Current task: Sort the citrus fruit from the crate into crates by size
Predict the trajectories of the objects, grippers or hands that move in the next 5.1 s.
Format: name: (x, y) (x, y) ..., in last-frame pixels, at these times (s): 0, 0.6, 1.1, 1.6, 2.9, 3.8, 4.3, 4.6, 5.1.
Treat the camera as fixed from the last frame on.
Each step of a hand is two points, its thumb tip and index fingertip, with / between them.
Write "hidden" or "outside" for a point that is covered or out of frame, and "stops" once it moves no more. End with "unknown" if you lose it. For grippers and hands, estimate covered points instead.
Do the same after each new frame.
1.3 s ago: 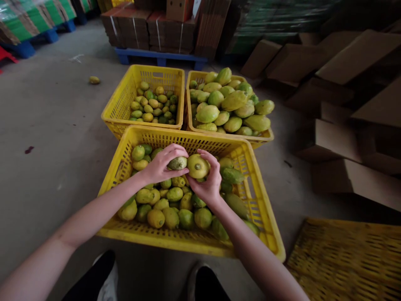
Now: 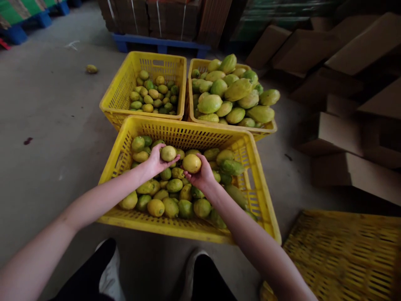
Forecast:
small green citrus fruit: (168, 153) (178, 148) (181, 144) (179, 156) (171, 155) (170, 155) (170, 160) (169, 162) (189, 153)
large yellow citrus fruit: (192, 163) (196, 151) (200, 144) (197, 157) (195, 163) (196, 162) (180, 154) (180, 152) (164, 149)
left hand: (166, 145)/(170, 145) (186, 153)/(177, 141) (181, 145)/(181, 134) (182, 142)/(180, 143) (178, 140)/(181, 148) (173, 141)/(179, 141) (171, 146)/(184, 144) (168, 142)/(175, 145) (160, 135)/(166, 137)
right hand: (195, 155)/(187, 158) (187, 154)/(200, 145) (195, 153)/(209, 140) (197, 147)/(197, 147) (199, 149)/(191, 152) (200, 148)/(193, 151) (172, 158)/(181, 143) (159, 172)/(170, 149) (181, 162)/(195, 141)

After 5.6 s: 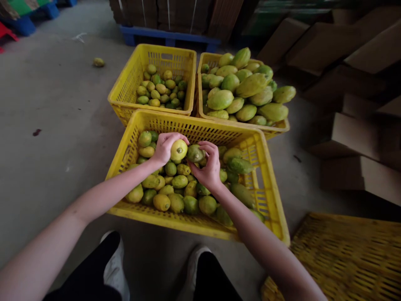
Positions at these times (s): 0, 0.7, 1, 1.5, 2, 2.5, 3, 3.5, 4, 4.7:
small green citrus fruit: (195, 154) (195, 154) (193, 154) (193, 155) (196, 153) (202, 157) (204, 157) (206, 157) (204, 158) (206, 155)
large yellow citrus fruit: (179, 150) (179, 152) (174, 150) (176, 144) (178, 147) (178, 146) (178, 147) (178, 146) (176, 144) (176, 143)
left hand: (180, 134)/(186, 144) (182, 136)/(187, 146) (172, 134)/(180, 138) (172, 133)/(184, 142) (177, 133)/(184, 140) (173, 131)/(182, 135) (173, 131)/(182, 135) (170, 133)/(180, 134) (171, 132)/(180, 133) (171, 127)/(179, 133)
right hand: (189, 160)/(197, 149) (191, 161)/(197, 150) (185, 161)/(199, 145) (193, 147)/(190, 151) (198, 149)/(195, 149) (205, 147)/(201, 147) (207, 146)/(201, 148) (208, 146)/(203, 148) (208, 144)/(203, 148) (212, 145)/(201, 147)

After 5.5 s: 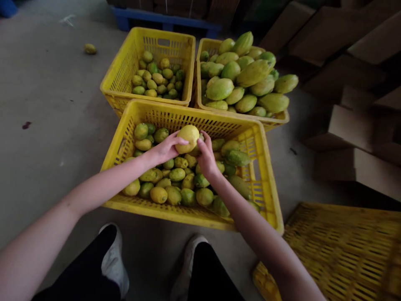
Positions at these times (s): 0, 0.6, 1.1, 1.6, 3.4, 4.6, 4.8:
small green citrus fruit: (200, 140) (190, 141) (181, 142) (176, 141) (171, 147) (179, 141) (180, 142)
large yellow citrus fruit: (187, 139) (192, 147) (200, 145) (197, 146) (188, 151) (195, 148) (196, 147)
left hand: (188, 141)/(193, 131) (183, 130)/(197, 132) (178, 126)/(190, 128) (175, 117)/(183, 133) (174, 128)/(178, 135) (178, 134)/(184, 139) (178, 135)/(184, 139)
right hand: (193, 141)/(197, 130) (180, 152)/(189, 138) (190, 146)/(198, 138) (182, 153)/(198, 138) (181, 156)/(187, 141) (199, 141)/(191, 142) (200, 140)/(191, 142)

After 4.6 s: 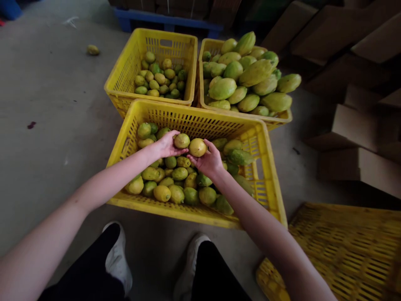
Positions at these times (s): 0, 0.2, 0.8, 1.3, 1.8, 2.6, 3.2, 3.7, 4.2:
small green citrus fruit: (182, 140) (182, 141) (182, 141) (183, 141) (184, 143) (190, 137) (183, 146) (177, 146) (177, 142)
large yellow citrus fruit: (198, 147) (198, 146) (197, 148) (197, 148) (198, 150) (206, 142) (200, 149) (194, 148) (200, 153)
left hand: (180, 133)/(187, 138) (181, 134)/(187, 138) (181, 133)/(188, 140) (184, 131)/(187, 140) (188, 134)/(187, 137) (190, 138)/(185, 130) (188, 136)/(188, 137) (174, 138)/(182, 137) (175, 131)/(181, 134)
right hand: (201, 140)/(194, 141) (202, 139)/(194, 142) (203, 139)/(188, 144) (204, 139)/(190, 146) (200, 141)/(197, 143) (208, 141)/(211, 138) (201, 138)/(198, 140) stops

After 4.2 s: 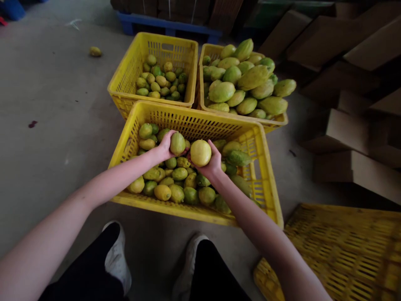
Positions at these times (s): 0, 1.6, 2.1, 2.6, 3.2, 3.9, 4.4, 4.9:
left hand: (176, 132)/(182, 135) (172, 133)/(179, 135) (174, 132)/(175, 133) (168, 131)/(178, 133) (173, 132)/(182, 137) (176, 133)/(182, 132) (179, 131)/(186, 139) unknown
right hand: (206, 141)/(199, 143) (212, 142)/(207, 144) (206, 145)/(202, 145) (207, 146)/(201, 146) (207, 146)/(203, 144) (206, 142)/(202, 139) (205, 140)/(189, 148) (192, 153)/(205, 141)

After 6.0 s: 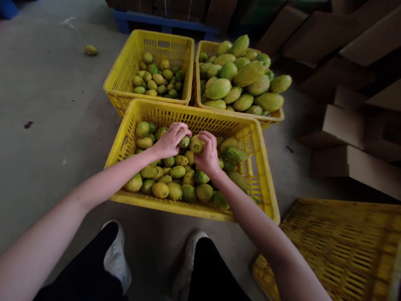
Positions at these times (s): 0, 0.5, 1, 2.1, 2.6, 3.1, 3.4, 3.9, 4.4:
small green citrus fruit: (184, 140) (181, 142) (180, 172) hidden hidden hidden hidden hidden hidden
large yellow citrus fruit: (197, 144) (199, 149) (213, 148) (203, 149) outside (250, 46) stops
left hand: (179, 150)/(189, 138) (183, 128)/(186, 131) (193, 165)/(189, 166) (141, 115)/(134, 104) (141, 114)/(136, 109) (140, 115)/(136, 110) (141, 114)/(137, 110) (140, 115)/(132, 107) (138, 116)/(132, 106)
right hand: (194, 151)/(197, 140) (202, 135)/(196, 138) (220, 139)/(211, 138) (208, 137)/(201, 140) (279, 15)/outside (249, 39)/(256, 35) (268, 50)/(279, 23) (212, 161)/(216, 153) (223, 155)/(229, 152)

